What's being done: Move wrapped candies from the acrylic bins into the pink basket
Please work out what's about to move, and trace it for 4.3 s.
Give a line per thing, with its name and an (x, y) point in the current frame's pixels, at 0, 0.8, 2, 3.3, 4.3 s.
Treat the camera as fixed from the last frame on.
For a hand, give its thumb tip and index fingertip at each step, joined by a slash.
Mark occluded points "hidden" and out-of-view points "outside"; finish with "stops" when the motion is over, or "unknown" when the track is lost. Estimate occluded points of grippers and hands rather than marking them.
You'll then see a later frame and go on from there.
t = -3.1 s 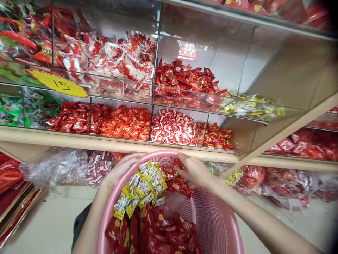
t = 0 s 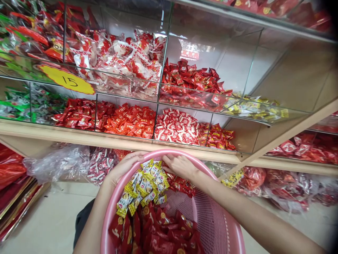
right hand: (163, 167)/(166, 160) (174, 179)/(179, 175) (187, 173)/(187, 168) (178, 184)/(180, 176) (174, 171)/(174, 165)

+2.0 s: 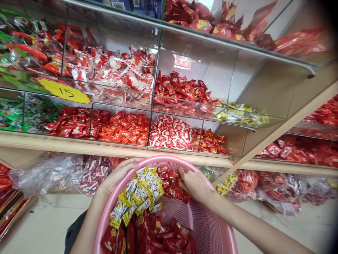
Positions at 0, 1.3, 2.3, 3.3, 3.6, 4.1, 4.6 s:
right hand: (182, 179)/(182, 174) (173, 190)/(176, 182) (169, 177)/(170, 171) unknown

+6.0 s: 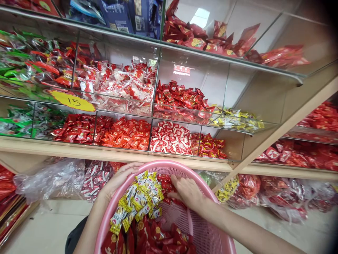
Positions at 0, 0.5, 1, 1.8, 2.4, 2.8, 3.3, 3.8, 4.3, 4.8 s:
pink plastic basket: (164, 212) (163, 201) (164, 195) (164, 193) (164, 193) (164, 192) (163, 193) (164, 192) stops
right hand: (171, 193)/(174, 181) (183, 96)/(185, 99) (171, 107)/(177, 110) (161, 109)/(172, 107) (162, 111)/(165, 106) (165, 97)/(169, 95) (161, 109)/(170, 103) (162, 101)/(171, 99) (159, 109)/(170, 107) (171, 92)/(177, 89)

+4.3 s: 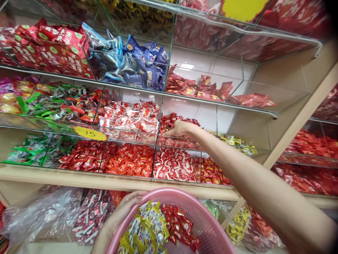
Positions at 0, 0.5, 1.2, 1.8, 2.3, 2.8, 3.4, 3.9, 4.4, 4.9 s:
pink plastic basket: (171, 226) (170, 224) (170, 217) (171, 220) (172, 222) (173, 238) (173, 244) (173, 244) (172, 246) (173, 249)
handful of red wrapped candies: hidden (179, 118) (173, 123) (174, 127) (171, 128) (190, 115) (173, 205) (171, 205) hidden hidden
right hand: (164, 138)/(174, 137) (173, 124)/(179, 121) (170, 130)/(173, 125) (165, 136)/(169, 129) (168, 136)/(171, 132) (178, 121)/(187, 124) (176, 214)/(175, 202) (176, 206)/(175, 202) (182, 211)/(181, 205) (174, 222)/(174, 213)

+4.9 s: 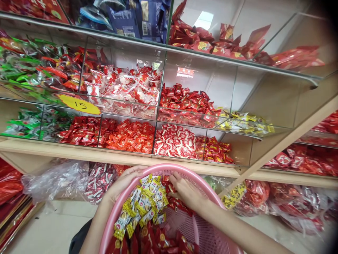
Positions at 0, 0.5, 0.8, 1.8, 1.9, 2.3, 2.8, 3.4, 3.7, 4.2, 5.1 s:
pink plastic basket: (170, 214) (170, 215) (170, 215) (168, 199) (167, 194) (167, 188) (168, 182) (168, 183) (168, 184) (168, 178) (167, 182)
small bunch of red wrapped candies: hidden hidden hidden hidden hidden hidden hidden hidden hidden (180, 99) (185, 88)
right hand: (172, 193)/(172, 186) (176, 191)/(176, 187) (182, 183)/(183, 188) (178, 161)/(172, 155) (190, 122)/(181, 115) (186, 111)/(173, 108) (176, 105)/(174, 104) (185, 112)/(182, 107) (186, 112)/(178, 102) (176, 111)/(172, 104) (180, 95)/(182, 89)

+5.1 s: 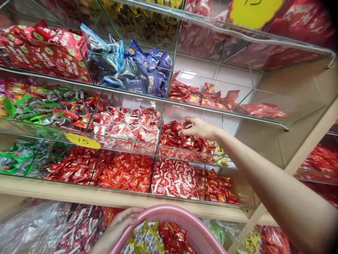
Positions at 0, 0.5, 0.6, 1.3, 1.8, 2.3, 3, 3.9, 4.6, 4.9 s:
pink plastic basket: (168, 234) outside outside outside outside outside outside outside outside outside
small bunch of red wrapped candies: (184, 128) (200, 127) (206, 133) (190, 250) hidden hidden hidden hidden hidden hidden
right hand: (180, 134)/(181, 128) (199, 127)/(199, 126) (204, 137)/(202, 133) outside outside/(190, 244) outside/(193, 248) outside/(193, 247) outside/(192, 253) outside outside

